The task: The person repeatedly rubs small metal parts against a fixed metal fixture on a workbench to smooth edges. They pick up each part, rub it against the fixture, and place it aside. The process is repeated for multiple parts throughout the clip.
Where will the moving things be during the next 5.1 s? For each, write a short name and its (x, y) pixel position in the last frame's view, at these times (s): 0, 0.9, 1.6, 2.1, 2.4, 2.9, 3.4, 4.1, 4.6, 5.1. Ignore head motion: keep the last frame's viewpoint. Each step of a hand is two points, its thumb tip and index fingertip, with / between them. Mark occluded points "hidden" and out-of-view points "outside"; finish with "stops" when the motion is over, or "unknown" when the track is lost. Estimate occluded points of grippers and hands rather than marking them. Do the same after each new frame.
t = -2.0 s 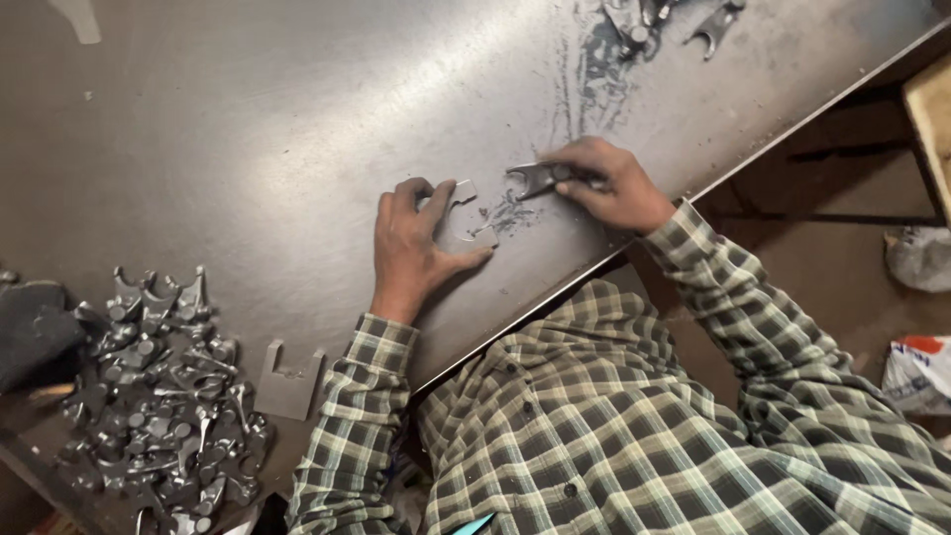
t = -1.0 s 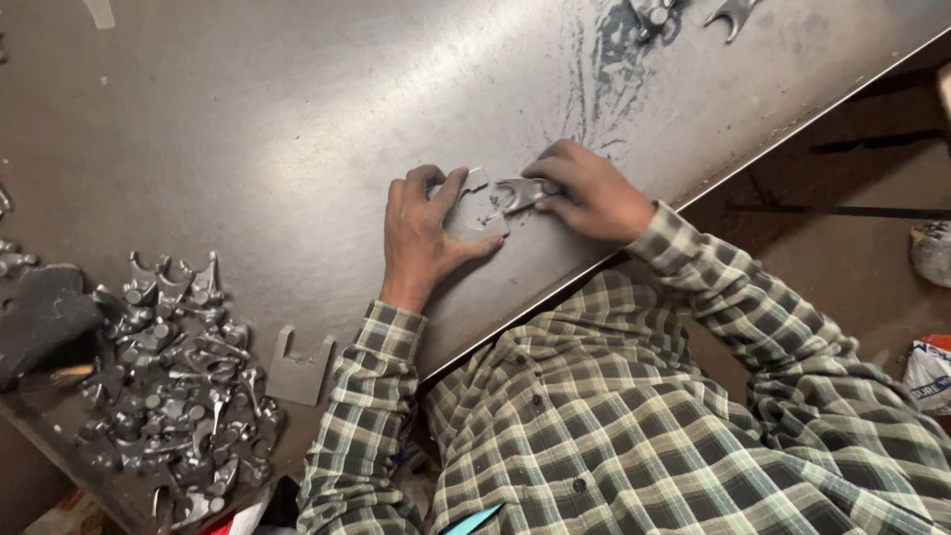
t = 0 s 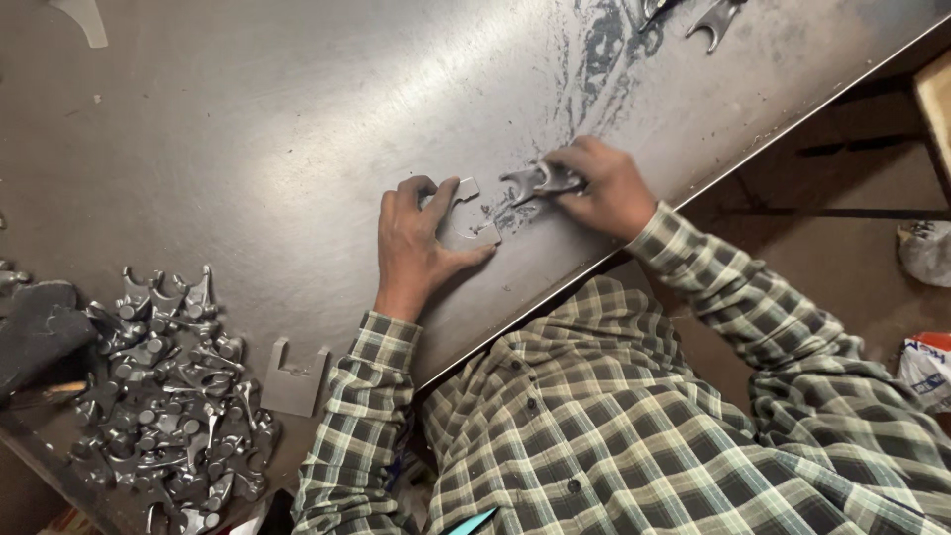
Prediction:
notched metal gauge plate: (458, 218) (455, 221) (457, 242) (462, 250) (459, 245) (454, 238) (458, 229) stops
metal shift fork: (562, 181) (543, 205) hidden hidden hidden hidden hidden hidden hidden hidden
metal shift fork: (530, 181) (520, 200) hidden hidden hidden hidden hidden hidden hidden hidden
metal shift fork: hidden hidden hidden hidden hidden (470, 96) (508, 166) (501, 211) (553, 102) hidden
metal shift fork: hidden hidden hidden hidden hidden hidden (537, 105) (537, 105) (537, 105) (546, 155)
metal shift fork: hidden hidden hidden hidden hidden (386, 42) (360, 88) stops
metal shift fork: hidden hidden hidden hidden hidden (360, 20) (353, 47) stops
metal shift fork: hidden hidden hidden hidden hidden (418, 1) (421, 93) stops
bunch of metal shift forks: hidden hidden outside outside outside outside (513, 44) stops
left hand: (486, 251)/(452, 183) (481, 249)/(446, 186) (481, 274)/(449, 209) (485, 288)/(452, 221) (480, 280)/(447, 216) (477, 266)/(448, 202) (483, 264)/(454, 195) (485, 259)/(454, 187) stops
right hand: (553, 189)/(551, 158) (578, 192)/(558, 169) unknown

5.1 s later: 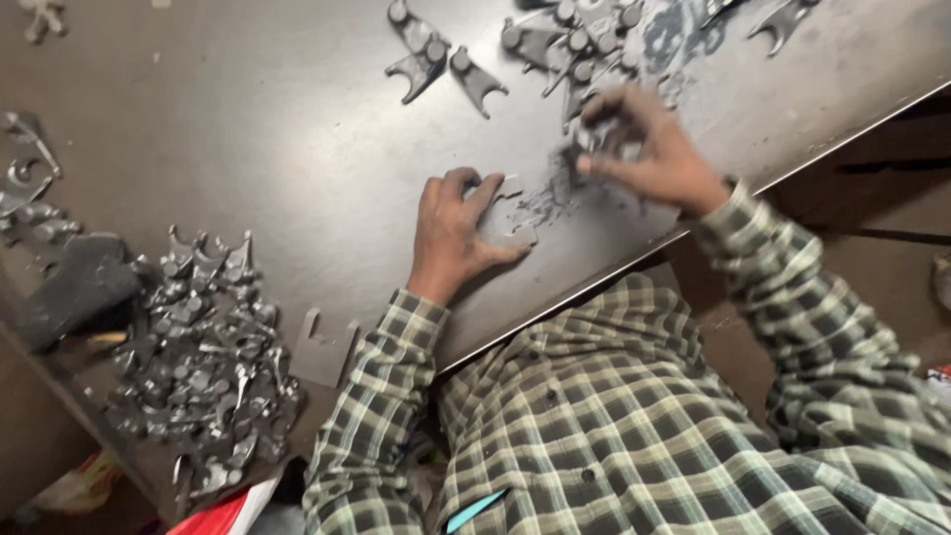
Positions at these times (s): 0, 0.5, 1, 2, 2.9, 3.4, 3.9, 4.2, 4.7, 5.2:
metal shift fork: (591, 153) (570, 179) (578, 171) (581, 169) (571, 181) (563, 196) (552, 196) (583, 77) hidden hidden
metal shift fork: (419, 68) (419, 68) (419, 68) (419, 68) (419, 68) (419, 68) (419, 68) (419, 68) (470, 99) (571, 131)
metal shift fork: (415, 28) (415, 28) (415, 28) (415, 28) (415, 28) (415, 28) (415, 28) (415, 28) (494, 93) (596, 147)
left hand: (520, 250)/(495, 178) outside/(620, 529) outside outside outside (564, 317)/(531, 239) (511, 253)/(485, 179) (516, 252)/(489, 178) stops
right hand: (585, 167)/(591, 121) (577, 198)/(578, 165) (579, 189)/(585, 161) (588, 184)/(587, 155) (576, 203)/(578, 165) (574, 211)/(568, 177) (570, 211)/(555, 175) (545, 105)/(570, 93) (502, 110)/(484, 62) (608, 142)/(592, 108)

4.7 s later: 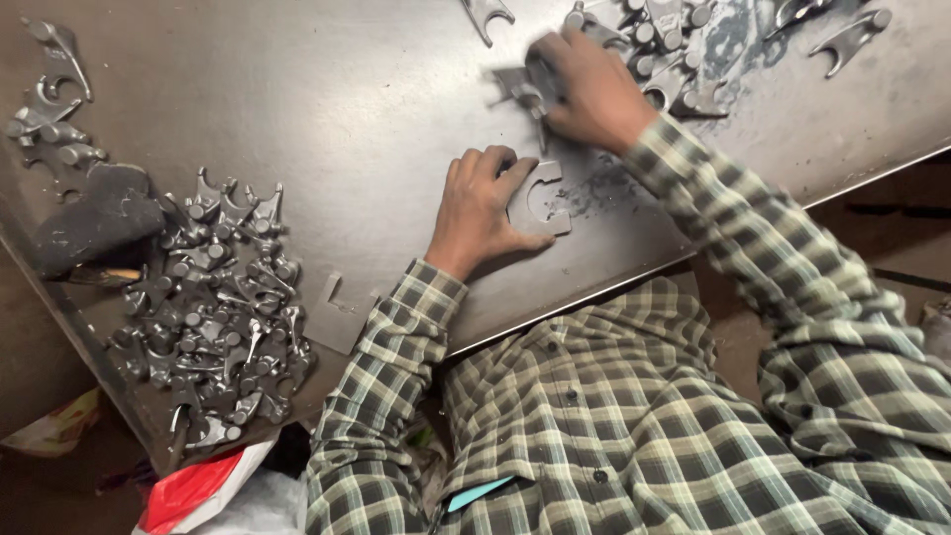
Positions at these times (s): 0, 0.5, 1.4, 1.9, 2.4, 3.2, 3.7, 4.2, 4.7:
metal shift fork: (519, 85) (613, 130) (579, 193) (568, 206) (618, 166) (576, 196) (614, 167) hidden hidden
metal shift fork: (544, 82) (637, 148) (612, 198) (599, 220) hidden hidden hidden hidden hidden
metal shift fork: hidden hidden (654, 102) (654, 102) (654, 102) (654, 102) (654, 102) (646, 115) (592, 189)
left hand: (547, 241)/(531, 163) (545, 239)/(528, 162) (543, 243)/(525, 165) (533, 242)/(515, 169) (526, 236)/(510, 165) (534, 243)/(520, 164) stops
right hand: (545, 100)/(534, 50) (645, 147)/(635, 111) (627, 198)/(604, 168) (633, 214)/(607, 182) (798, 93)/(783, 52) (586, 211)/(585, 182) (618, 180)/(612, 152) (618, 134)/(628, 104) (605, 203)/(598, 169)

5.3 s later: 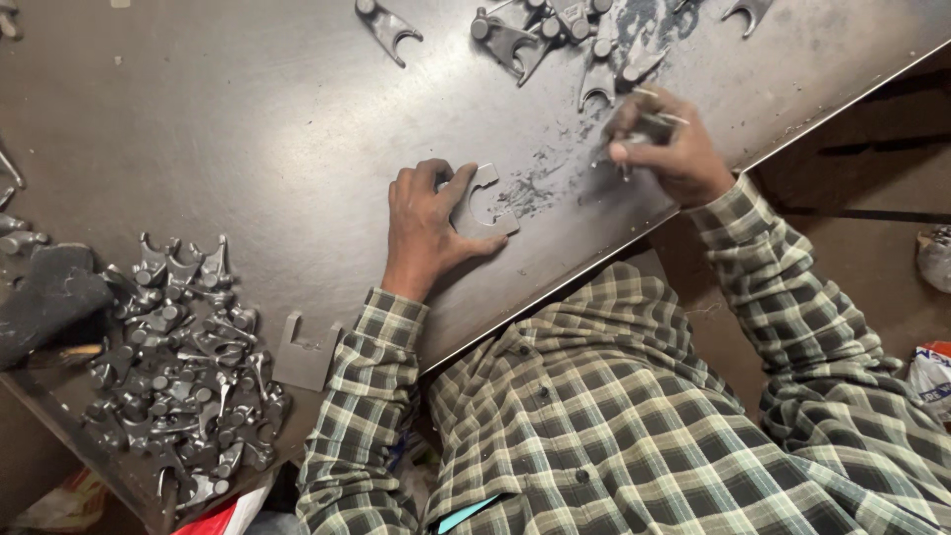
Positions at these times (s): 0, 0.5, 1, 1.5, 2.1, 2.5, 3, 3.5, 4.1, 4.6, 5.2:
metal shift fork: (642, 134) (635, 183) (587, 194) (563, 199) (591, 206) hidden hidden hidden hidden hidden hidden
metal shift fork: (640, 70) (609, 152) (552, 179) (526, 191) (547, 196) hidden hidden hidden hidden hidden hidden
metal shift fork: (597, 77) (597, 77) (597, 77) (597, 77) (597, 77) (597, 77) (585, 110) (521, 191) hidden hidden hidden
metal shift fork: (502, 40) (502, 40) (502, 40) (502, 40) (502, 40) (502, 40) (502, 40) (502, 40) (502, 40) (537, 160) (510, 192)
right hand: (610, 142)/(617, 133) (624, 182)/(607, 156) (577, 194)/(571, 160) (559, 195)/(543, 167) (595, 180)/(565, 156) unknown

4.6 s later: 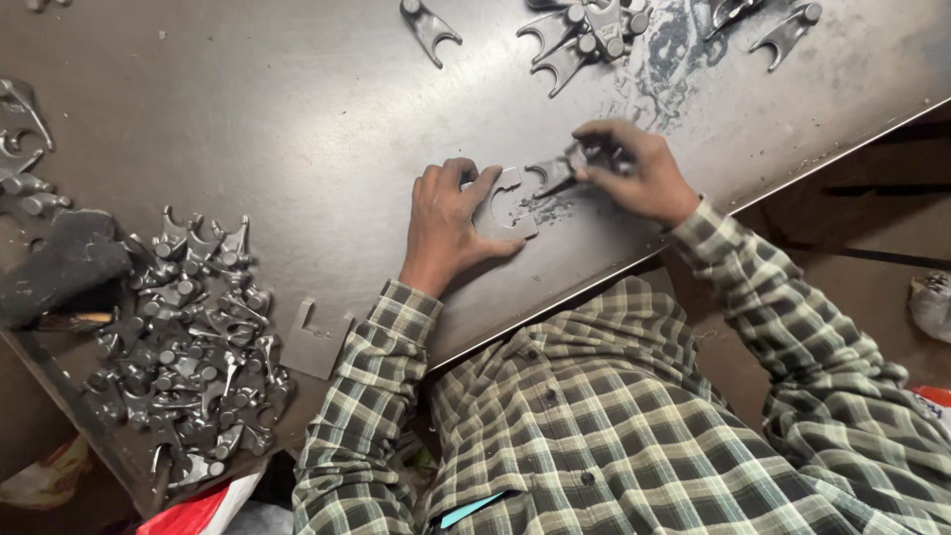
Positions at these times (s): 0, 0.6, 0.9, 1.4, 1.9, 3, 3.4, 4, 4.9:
metal shift fork: (559, 171) (529, 200) (537, 200) (554, 191) (595, 95) (601, 219) hidden hidden hidden
metal shift fork: (565, 61) (565, 61) (565, 61) (565, 61) (569, 67) (567, 193) hidden hidden hidden
bunch of metal shift forks: (594, 27) (594, 27) (594, 27) (594, 27) (594, 27) (594, 27) (594, 27) (569, 29) (578, 116)
left hand: (516, 247)/(495, 173) (514, 246)/(495, 171) (520, 249)/(501, 175) (524, 248)/(502, 174) (523, 250)/(500, 174) (509, 246)/(486, 179) (506, 244)/(482, 176) (510, 251)/(486, 182) outside
right hand: (576, 175)/(574, 132) (547, 212)/(535, 181) (557, 215)/(545, 182) (578, 204)/(569, 171) (600, 69)/(584, 41) (616, 202)/(588, 165) (832, 3)/outside (487, 50)/(504, 19) (528, 132)/(531, 105)

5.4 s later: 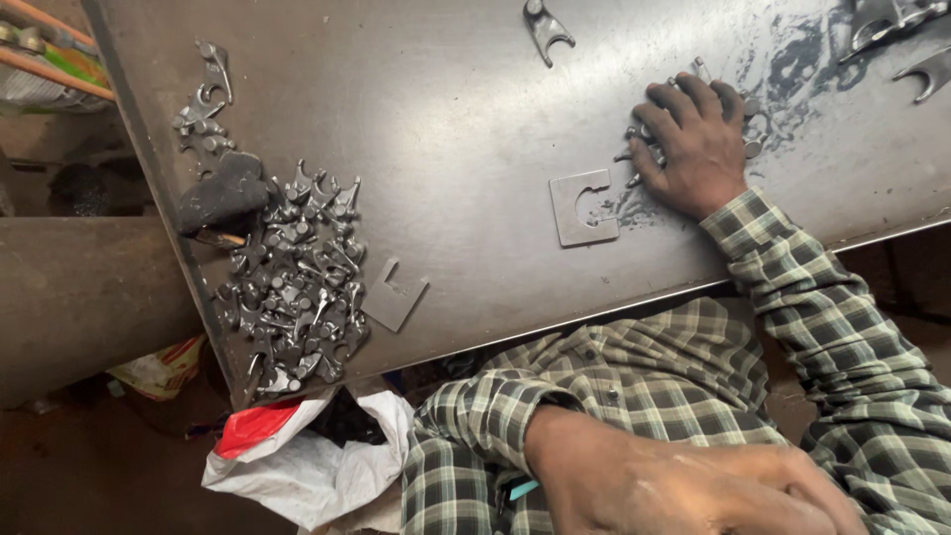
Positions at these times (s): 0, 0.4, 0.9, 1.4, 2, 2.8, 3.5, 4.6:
metal shift fork: hidden hidden (633, 157) (635, 206) (633, 212) (628, 208) (676, 206) (676, 212)
bunch of metal shift forks: (692, 131) (693, 131) (730, 123) stops
left hand: outside outside (578, 244)/(562, 172) (596, 261)/(585, 180) (591, 258)/(590, 179) (589, 251)/(588, 176) (591, 257)/(589, 181) (590, 259)/(590, 184)
right hand: (636, 142)/(643, 115) (633, 142)/(641, 117) (638, 196)/(634, 172) (654, 227)/(658, 192) (659, 222)/(650, 196) (649, 220)/(644, 193) (713, 195)/(711, 191) (664, 249)/(682, 212)

